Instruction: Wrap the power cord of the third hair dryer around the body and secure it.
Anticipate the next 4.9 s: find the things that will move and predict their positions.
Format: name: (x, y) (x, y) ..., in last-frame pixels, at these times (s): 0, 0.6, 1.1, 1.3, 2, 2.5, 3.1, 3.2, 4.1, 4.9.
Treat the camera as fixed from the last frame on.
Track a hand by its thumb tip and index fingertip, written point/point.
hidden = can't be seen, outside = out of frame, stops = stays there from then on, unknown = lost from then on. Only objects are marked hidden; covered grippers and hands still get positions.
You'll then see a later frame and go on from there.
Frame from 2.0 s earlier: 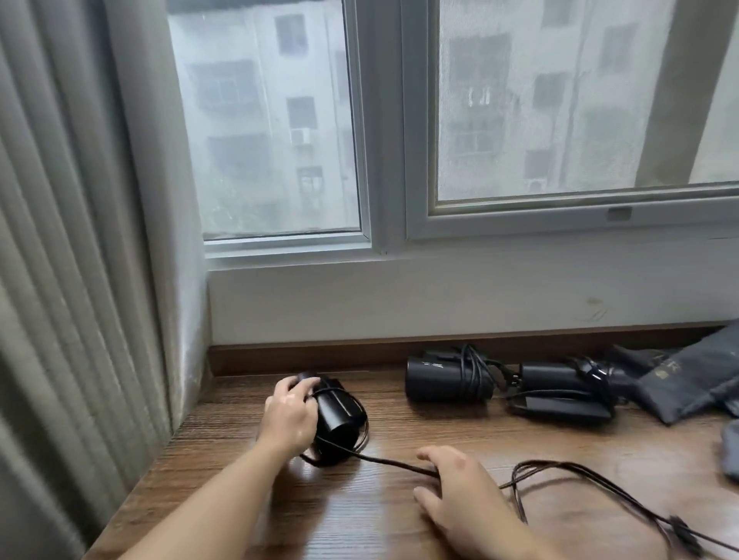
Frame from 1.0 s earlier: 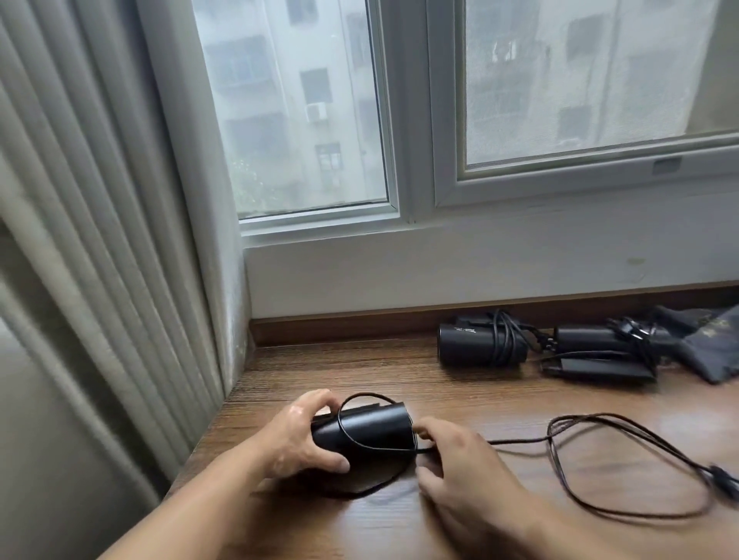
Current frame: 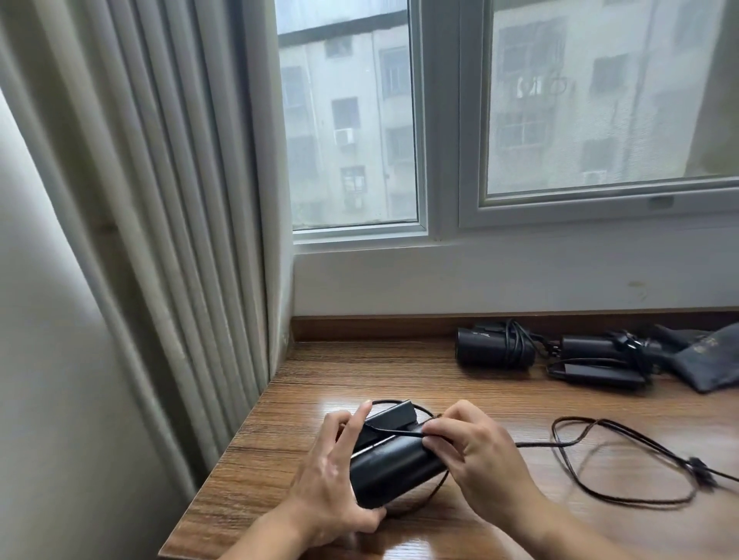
black folding hair dryer with cord: (390, 456) (399, 437) (353, 379) (329, 376) (385, 381) (401, 390) (409, 386) (402, 390) (368, 374) (402, 436)
left hand: (388, 516)/(371, 400) (386, 498)/(369, 424) (361, 432)/(323, 358) (336, 423)/(303, 355) (393, 442)/(341, 366) (406, 458)/(350, 359) (393, 435)/(372, 400) (388, 433)/(365, 397) (347, 396)/(349, 386) (361, 446)/(381, 403)
right hand: (423, 437)/(419, 432) (421, 455)/(448, 389) (430, 456)/(456, 491) (454, 461)/(481, 484) (348, 442)/(389, 428) (404, 448)/(419, 453) (418, 436)/(437, 444) (421, 434)/(429, 439) (383, 490)/(388, 497) (451, 453)/(435, 442)

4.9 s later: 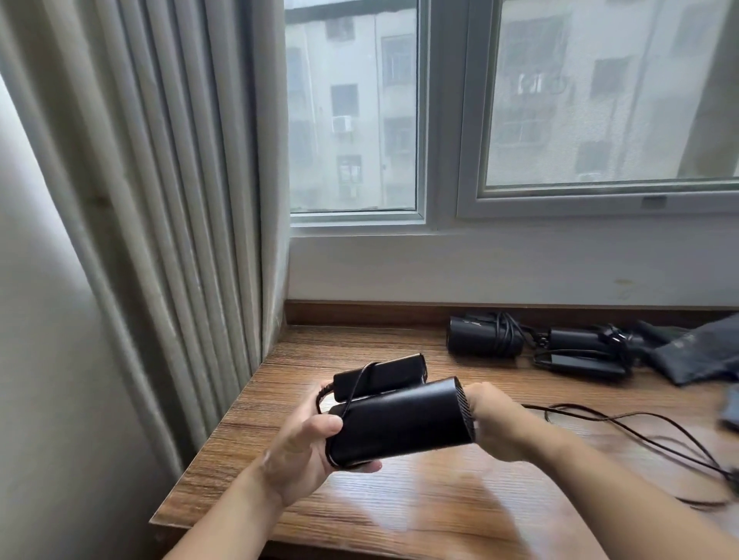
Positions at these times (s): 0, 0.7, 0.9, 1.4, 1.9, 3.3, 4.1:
black folding hair dryer with cord: (395, 413) (415, 479) (416, 449) (380, 390) (401, 419) (388, 478) (373, 423)
left hand: (355, 420)/(376, 382) (371, 474)/(378, 423) (382, 449)/(374, 412) (351, 407)/(338, 396) (356, 423)/(377, 396) (345, 447)/(365, 401) (348, 433)/(323, 391)
right hand: (440, 432)/(425, 422) (417, 374)/(441, 371) (400, 370)/(419, 370) (390, 428)/(377, 428) (389, 478)/(408, 492) (467, 394)/(493, 396) (417, 397)/(406, 404)

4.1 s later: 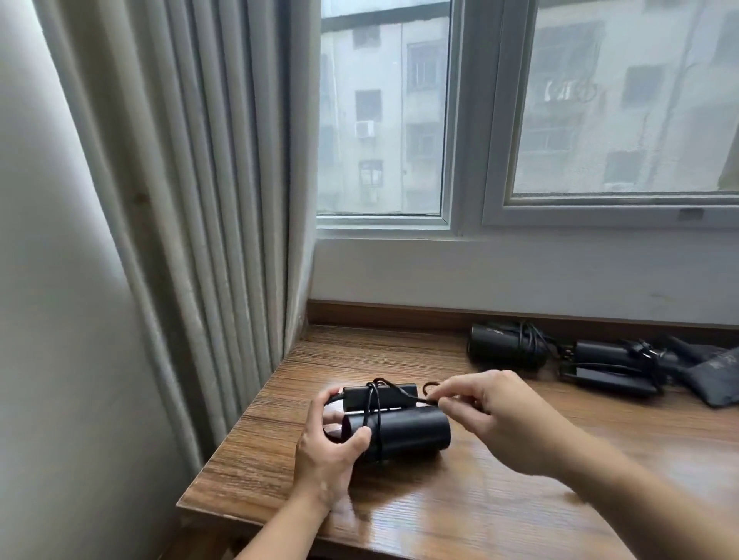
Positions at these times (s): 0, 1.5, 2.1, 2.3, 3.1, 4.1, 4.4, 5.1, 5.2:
black folding hair dryer with cord: (393, 424) (382, 419) (411, 394) (411, 410) (414, 394) (446, 392) (445, 394) (445, 397) (450, 392)
left hand: (369, 432)/(344, 389) (374, 455)/(358, 402) (403, 421)/(390, 377) (397, 425)/(389, 388) (414, 457)/(394, 368) (448, 419)/(432, 351) (467, 448)/(433, 347) (444, 429)/(422, 353) (455, 437)/(418, 342)
right hand: (439, 401)/(428, 407) (411, 470)/(396, 444) (422, 429)/(439, 398) (420, 440)/(440, 385) (415, 428)/(423, 389) (446, 405)/(453, 380) (440, 396)/(444, 385) (445, 415)/(446, 383) (448, 408)/(452, 375)

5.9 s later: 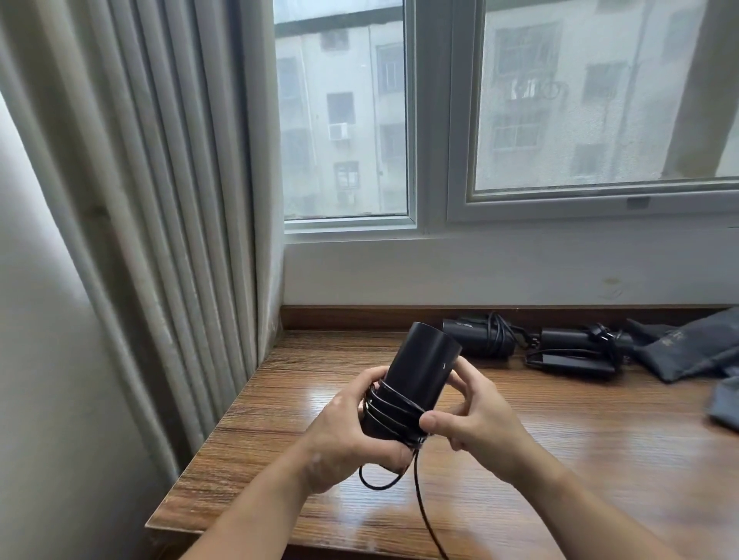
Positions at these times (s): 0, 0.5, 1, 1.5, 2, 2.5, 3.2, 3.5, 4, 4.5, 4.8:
black folding hair dryer with cord: (408, 390) (412, 377) (404, 395) (411, 395) (397, 394) (415, 402) (421, 394) (421, 392) (416, 396) (401, 439) (399, 445)
left hand: (404, 460)/(409, 376) (420, 433)/(397, 345) (413, 440)/(396, 355) (449, 445)/(389, 342) (424, 447)/(382, 346) (427, 443)/(419, 365) (433, 439)/(395, 341) (426, 422)/(397, 351) (429, 465)/(419, 370) (427, 438)/(423, 400) (426, 448)/(413, 417)
right hand: (414, 419)/(419, 353) (412, 406)/(426, 352) (419, 407)/(425, 352) (415, 386)/(427, 362) (415, 399)/(417, 360) (420, 406)/(413, 374) (431, 405)/(429, 359) (422, 400)/(426, 360) (419, 408)/(428, 345) (398, 483)/(397, 373) (414, 479)/(405, 396)

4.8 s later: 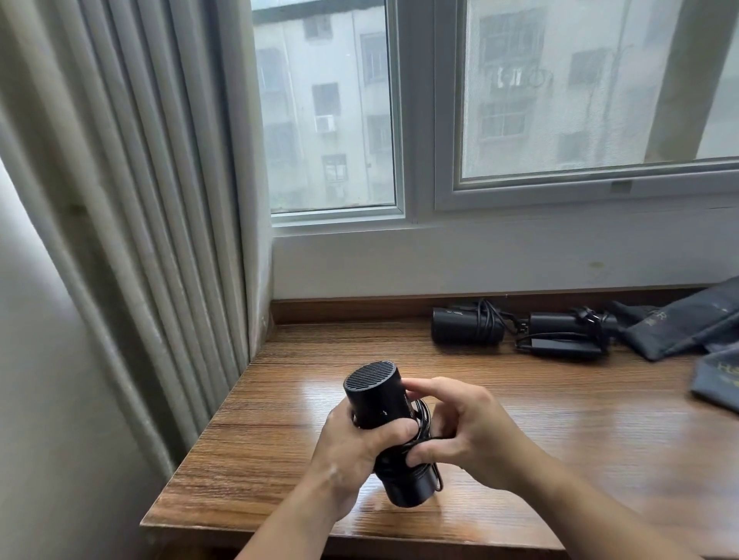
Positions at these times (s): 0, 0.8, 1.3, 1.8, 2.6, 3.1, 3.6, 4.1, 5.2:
black folding hair dryer with cord: (391, 432) (386, 443) (389, 445) (405, 441) (409, 439) stops
left hand: (418, 433)/(404, 404) (385, 454)/(369, 417) (382, 481)/(361, 431) (411, 474)/(386, 425) (433, 479)/(401, 432) (452, 503)/(403, 449) (390, 443)/(385, 453) (398, 440)/(395, 441) (404, 437)/(398, 432)
right hand: (407, 464)/(396, 384) (432, 454)/(435, 441) (425, 444)/(425, 410) (426, 428)/(416, 393) (444, 431)/(434, 413) (431, 425)/(418, 404) (424, 468)/(405, 436) (424, 456)/(415, 437) (417, 452)/(425, 458)

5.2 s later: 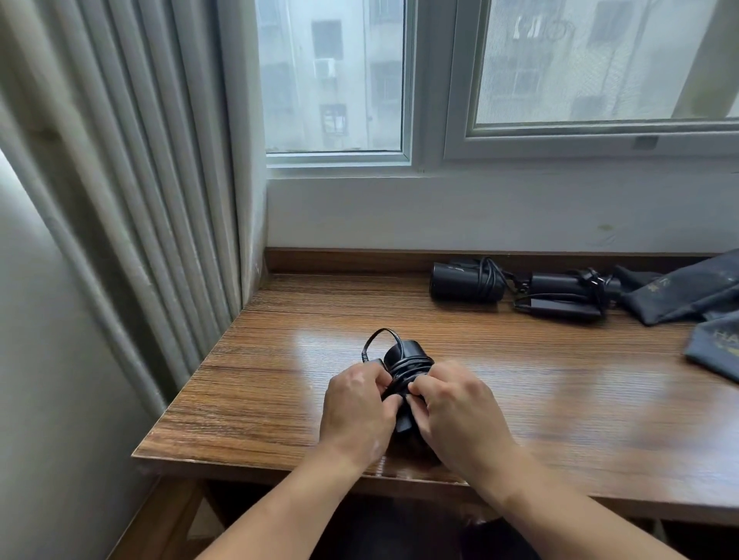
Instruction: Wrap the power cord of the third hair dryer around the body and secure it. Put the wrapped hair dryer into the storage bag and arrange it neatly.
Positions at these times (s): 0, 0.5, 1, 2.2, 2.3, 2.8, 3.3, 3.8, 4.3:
black folding hair dryer with cord: (406, 390) (404, 387) (415, 390) (427, 343) stops
gray hair dryer storage bag: (716, 348) (716, 348) (716, 348) (716, 348) (716, 348) (716, 348) outside (665, 357) (646, 359)
left hand: (400, 385)/(394, 379) (400, 400)/(401, 388) (386, 410)/(389, 384) (428, 381)/(408, 303) (428, 380)/(405, 302) (458, 379)/(433, 317) (533, 385)/(519, 335) (506, 379)/(506, 345) (536, 372)/(509, 340)
right hand: (411, 400)/(420, 405) (410, 401)/(417, 379) (418, 436)/(431, 367) (522, 350)/(517, 316) (589, 352)/(592, 323) (647, 369)/(666, 376) (630, 366)/(650, 367) (514, 440)/(511, 418) (600, 420)/(636, 450)

